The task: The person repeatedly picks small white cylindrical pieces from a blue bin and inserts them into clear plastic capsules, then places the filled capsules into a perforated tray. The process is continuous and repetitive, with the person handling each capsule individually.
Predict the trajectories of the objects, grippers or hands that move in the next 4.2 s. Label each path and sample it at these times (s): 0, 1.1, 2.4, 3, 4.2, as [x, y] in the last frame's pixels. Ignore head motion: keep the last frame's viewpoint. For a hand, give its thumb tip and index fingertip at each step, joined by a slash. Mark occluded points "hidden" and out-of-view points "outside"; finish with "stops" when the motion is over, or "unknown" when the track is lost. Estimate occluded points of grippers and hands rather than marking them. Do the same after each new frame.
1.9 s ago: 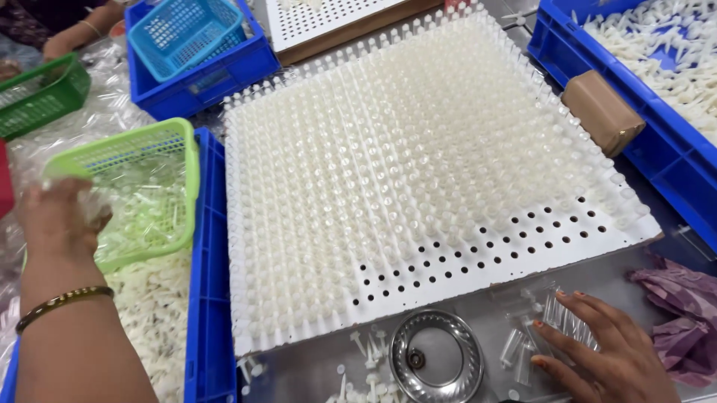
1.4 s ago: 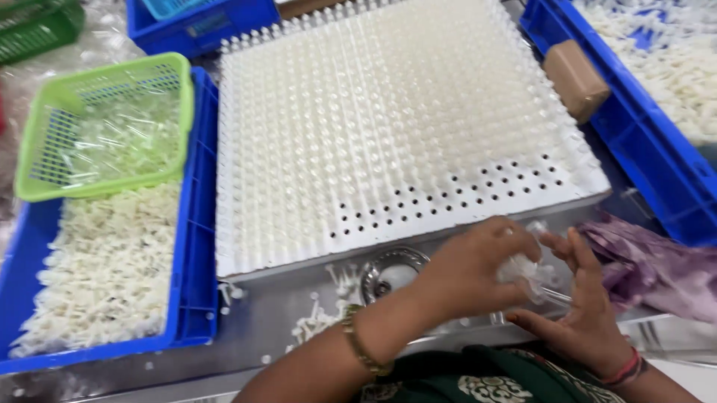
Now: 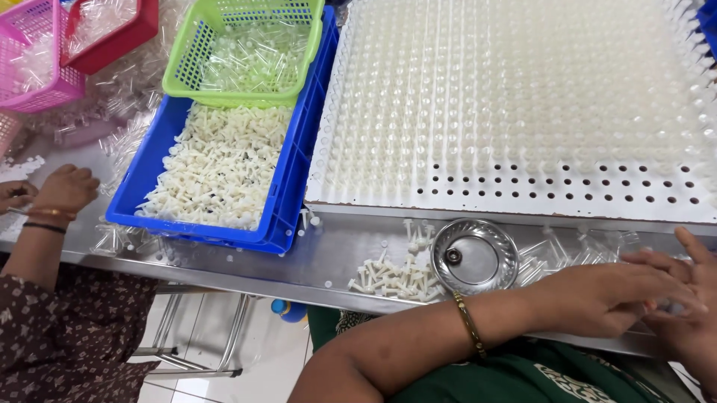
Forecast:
clear plastic tube: hidden hidden [467, 256] [432, 251] [464, 244]
white plastic cap with stem: hidden hidden [374, 232] [371, 241] [422, 247]
left hand: [649, 316]/[690, 305] [372, 252]/[370, 245] [372, 240]/[379, 220] [372, 243]/[377, 239] [420, 260]/[418, 251]
right hand: [638, 306]/[679, 234] [557, 287]/[562, 258] [480, 258]/[477, 241] [444, 254]/[440, 241] [483, 238]/[471, 234]

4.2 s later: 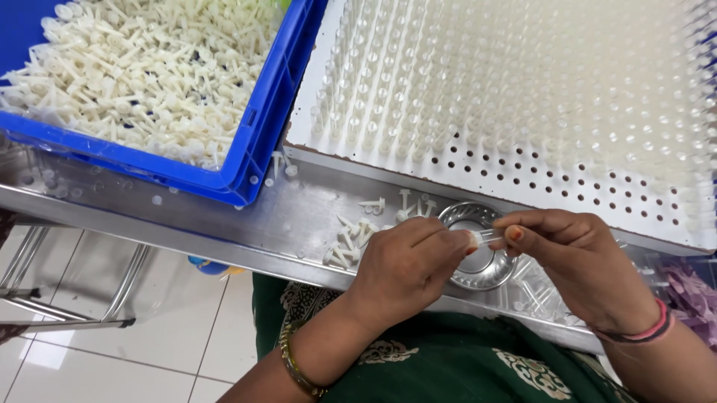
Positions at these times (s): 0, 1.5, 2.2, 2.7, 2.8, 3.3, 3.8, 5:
white plastic cap with stem: hidden [372, 199] [384, 204] [380, 202] [383, 204] [384, 226] [399, 217] [456, 160]
clear plastic tube: hidden hidden hidden hidden hidden [473, 235] [458, 237] [477, 156]
left hand: [467, 254]/[467, 242] [382, 199]/[376, 205] [386, 213]/[397, 199] [380, 209]/[387, 210] [383, 215]/[388, 212] [394, 233]/[393, 227] [398, 233]/[398, 219] [370, 220]/[369, 198]
right hand: [518, 235]/[499, 227] [546, 244]/[536, 215] [558, 238]/[541, 209] [506, 181]/[494, 125] [517, 184]/[507, 139] [488, 242]/[480, 228] [476, 243]/[471, 230] [476, 161]/[488, 147]

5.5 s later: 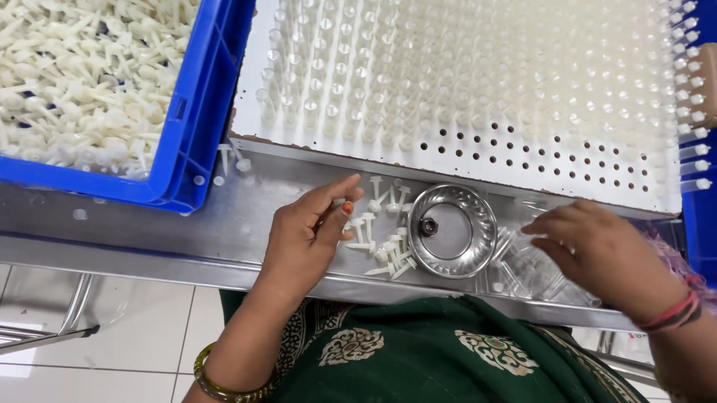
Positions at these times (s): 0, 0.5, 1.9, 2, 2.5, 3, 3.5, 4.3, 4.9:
white plastic cap with stem: [341, 201] [351, 214] [396, 206] [441, 232] [459, 223] hidden hidden hidden hidden
clear plastic tube: hidden [542, 227] [473, 203] [479, 216] [474, 212] [448, 117] hidden hidden hidden
left hand: [350, 208]/[356, 175] [351, 228]/[355, 201] [383, 219]/[389, 209] [421, 235]/[429, 225] [443, 246]/[458, 224] [345, 178]/[338, 157] [348, 200]/[346, 183] [435, 199]/[435, 184] [398, 218]/[394, 193]
right hand: [533, 244]/[529, 230] [553, 242]/[553, 226] [499, 207]/[491, 195] [506, 213]/[489, 200] [505, 211]/[485, 201] [437, 123]/[451, 109] [545, 217]/[543, 208] [544, 215]/[539, 194] [488, 235]/[491, 218]

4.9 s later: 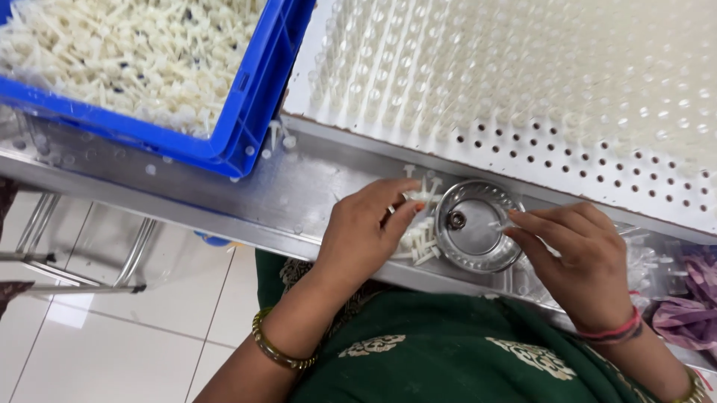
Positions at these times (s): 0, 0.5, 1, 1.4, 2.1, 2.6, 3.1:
white plastic cap with stem: [412, 196] [406, 204] [408, 202] [417, 200] [478, 234] [462, 211] hidden
clear plastic tube: [500, 224] [479, 218] [462, 215] [479, 211] [501, 233] [484, 214] [506, 124]
left hand: [422, 207]/[420, 183] [415, 207]/[394, 194] [414, 209]/[403, 194] [414, 206]/[412, 193] [458, 251]/[474, 228] [447, 231]/[458, 210] [419, 203]/[417, 176]
right hand: [513, 233]/[517, 216] [490, 223]/[491, 209] [472, 220]/[471, 209] [490, 218]/[495, 206] [530, 228]/[511, 220] [512, 211]/[494, 207] [493, 130]/[508, 124]

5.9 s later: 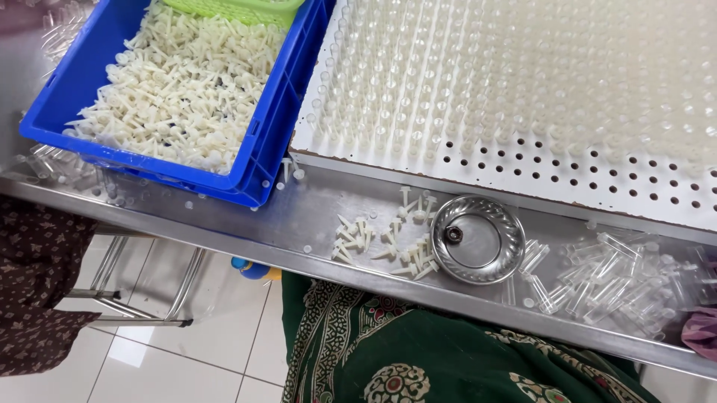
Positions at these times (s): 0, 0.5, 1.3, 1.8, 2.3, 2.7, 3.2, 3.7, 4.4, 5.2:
white plastic cap with stem: hidden hidden [40, 267] [42, 301] [303, 207] [323, 200] [324, 198] [309, 191] [350, 220] [512, 248]
clear plastic tube: hidden hidden hidden hidden hidden hidden [595, 255] [485, 229] [447, 232] [543, 241]

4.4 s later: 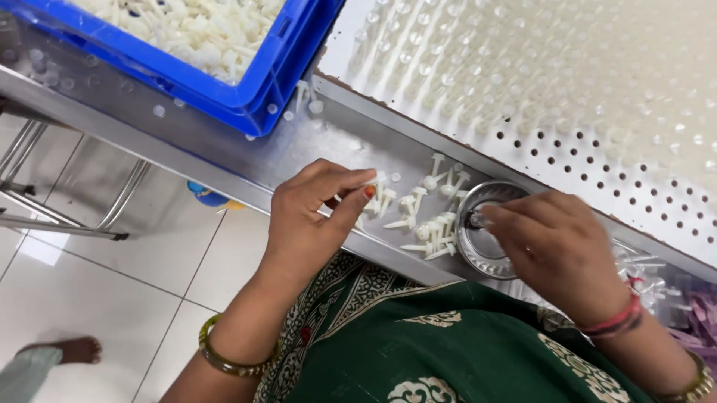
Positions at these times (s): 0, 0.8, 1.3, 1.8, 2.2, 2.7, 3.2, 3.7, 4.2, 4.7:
white plastic cap with stem: [378, 179] [583, 264] [522, 200] hidden hidden hidden hidden hidden hidden hidden
clear plastic tube: [482, 219] [581, 254] [545, 196] hidden hidden hidden hidden hidden hidden hidden
white plastic cap with stem: hidden hidden hidden hidden hidden [422, 173] [438, 189] [434, 197] [486, 214] [540, 230]
clear plastic tube: hidden hidden hidden hidden hidden [595, 234] [516, 215] [501, 213] [555, 213] [543, 231]
left hand: [368, 193]/[371, 172] [564, 275]/[572, 257] [509, 224]/[513, 192] [408, 168]/[409, 156] [445, 194]/[433, 185] [445, 176]/[432, 166] [450, 195]/[447, 183] [442, 210]/[448, 193] [490, 223]/[485, 215] [520, 244]/[537, 231]
right hand: [500, 228]/[494, 210] [618, 262]/[601, 240] [579, 203]/[561, 190] [578, 138]/[590, 123] [577, 260]/[574, 231] [608, 252]/[619, 233] [533, 223]/[527, 210] [526, 228]/[510, 207] [583, 226]/[574, 210] [584, 232]/[560, 219]

